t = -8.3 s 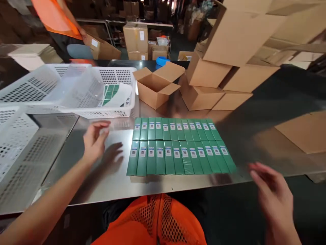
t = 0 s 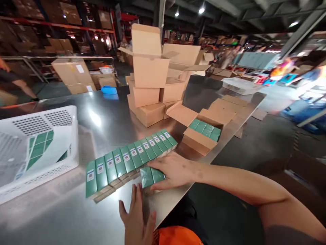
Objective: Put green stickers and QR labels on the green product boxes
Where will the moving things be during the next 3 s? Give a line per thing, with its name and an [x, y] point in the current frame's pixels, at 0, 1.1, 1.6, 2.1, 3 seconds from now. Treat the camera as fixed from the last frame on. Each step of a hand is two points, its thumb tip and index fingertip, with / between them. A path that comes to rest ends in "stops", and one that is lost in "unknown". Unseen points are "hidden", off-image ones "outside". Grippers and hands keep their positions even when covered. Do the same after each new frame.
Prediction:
small brown cardboard carton: [202, 136] [202, 136] [204, 136] [207, 149] [205, 150]
bunch of four green product boxes: [202, 133] [202, 133] [205, 134] [212, 151] hidden
bunch of four green product boxes: [206, 127] [206, 127] [207, 129] [208, 142] hidden
bunch of four green product boxes: [157, 176] [218, 115] [216, 122] [214, 134] hidden
right hand: [153, 190]/[150, 166] [204, 107]/[210, 105] [240, 114]/[219, 115] [231, 142]/[220, 130] [236, 162]/[228, 155]

